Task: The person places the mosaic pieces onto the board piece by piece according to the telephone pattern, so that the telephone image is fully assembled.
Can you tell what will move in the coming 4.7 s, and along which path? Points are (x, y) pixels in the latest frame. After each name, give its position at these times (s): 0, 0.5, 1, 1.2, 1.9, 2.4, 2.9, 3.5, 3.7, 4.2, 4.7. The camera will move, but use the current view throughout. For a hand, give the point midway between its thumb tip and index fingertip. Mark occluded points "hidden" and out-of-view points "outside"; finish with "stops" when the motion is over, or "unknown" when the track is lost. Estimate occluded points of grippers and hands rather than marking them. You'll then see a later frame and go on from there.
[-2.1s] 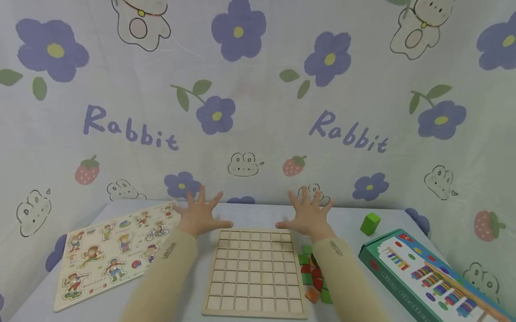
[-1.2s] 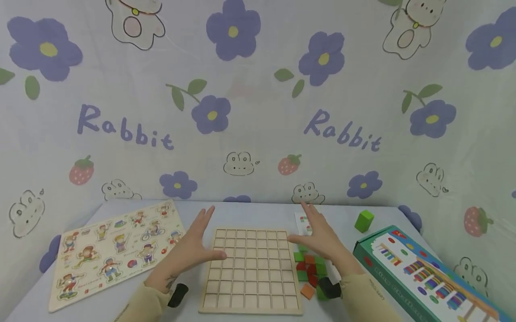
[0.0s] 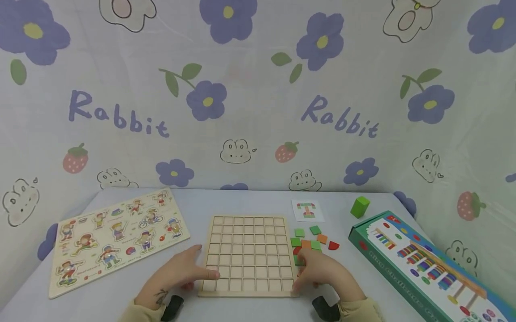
light green square tile: (318, 276) (318, 276) (318, 276) (318, 276) (318, 276) (318, 275) (318, 269) (277, 230) (273, 230) (269, 232) (269, 233)
left hand: (219, 249) (222, 260) (217, 257) stops
right hand: (295, 265) (294, 274) (293, 266) (298, 256) (322, 263) (318, 266) (317, 261) (281, 222) (277, 222) stops

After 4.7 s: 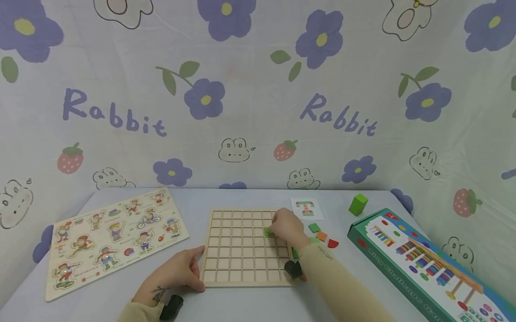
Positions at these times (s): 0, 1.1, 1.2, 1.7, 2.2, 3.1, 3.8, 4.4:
red quarter-circle tile: (333, 243) hidden hidden hidden (306, 217) (268, 220) stops
right hand: (275, 222) (328, 236) (326, 235) (326, 236) (306, 216) (272, 214) (275, 209) (306, 221)

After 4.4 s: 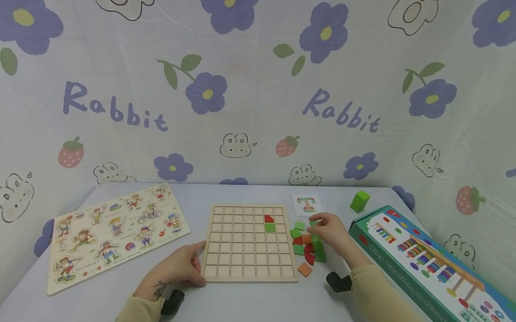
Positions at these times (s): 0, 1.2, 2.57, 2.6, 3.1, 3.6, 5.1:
green square tile: (314, 224) (310, 217) (259, 217) stops
right hand: (307, 218) (312, 214) (264, 213) (264, 213) (266, 207) (294, 212) (321, 249)

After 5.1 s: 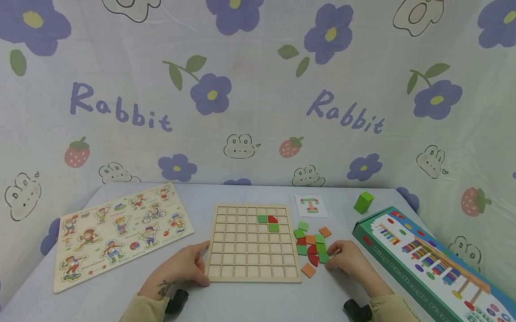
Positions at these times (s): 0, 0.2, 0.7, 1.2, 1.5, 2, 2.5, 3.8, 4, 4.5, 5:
green square tile: (323, 258) (323, 258) (321, 246) (277, 215) (259, 213) (253, 216) stops
light green square tile: (321, 248) (321, 248) (321, 248) (321, 248) (321, 248) (321, 248) (321, 248) (321, 248) (321, 248) (322, 249) (317, 232)
right hand: (325, 250) (325, 251) (320, 241) (283, 214) (266, 210) (261, 213) (260, 212) (322, 236) (322, 240) (322, 243) (317, 228)

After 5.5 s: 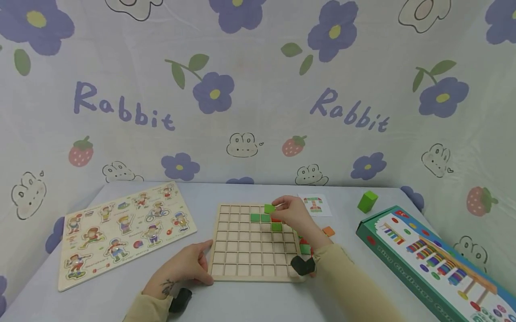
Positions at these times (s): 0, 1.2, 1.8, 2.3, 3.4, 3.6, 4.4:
light green square tile: (269, 208) (245, 216) stops
red quarter-circle tile: (316, 259) (316, 259) (316, 259) (316, 259) (315, 258) (315, 258) (274, 213)
right hand: (274, 206) (252, 213) (255, 203) (280, 208) (317, 251) (317, 251) (276, 207)

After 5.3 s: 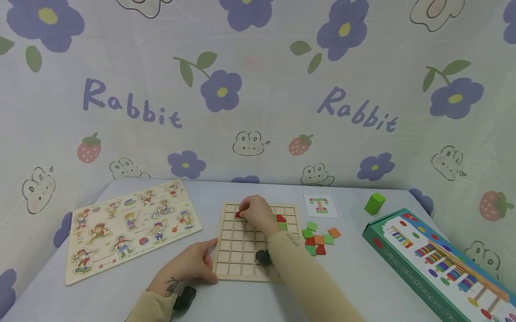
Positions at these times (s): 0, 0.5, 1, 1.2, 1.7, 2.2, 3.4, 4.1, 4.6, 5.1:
light green square tile: (329, 240) (329, 240) (329, 240) (329, 240) (329, 240) (329, 240) (317, 218) (251, 213) (243, 222) (239, 224)
right hand: (246, 207) (246, 208) (244, 203) (251, 198) (306, 212) (326, 232) (316, 215) (257, 210) (247, 217) (245, 218)

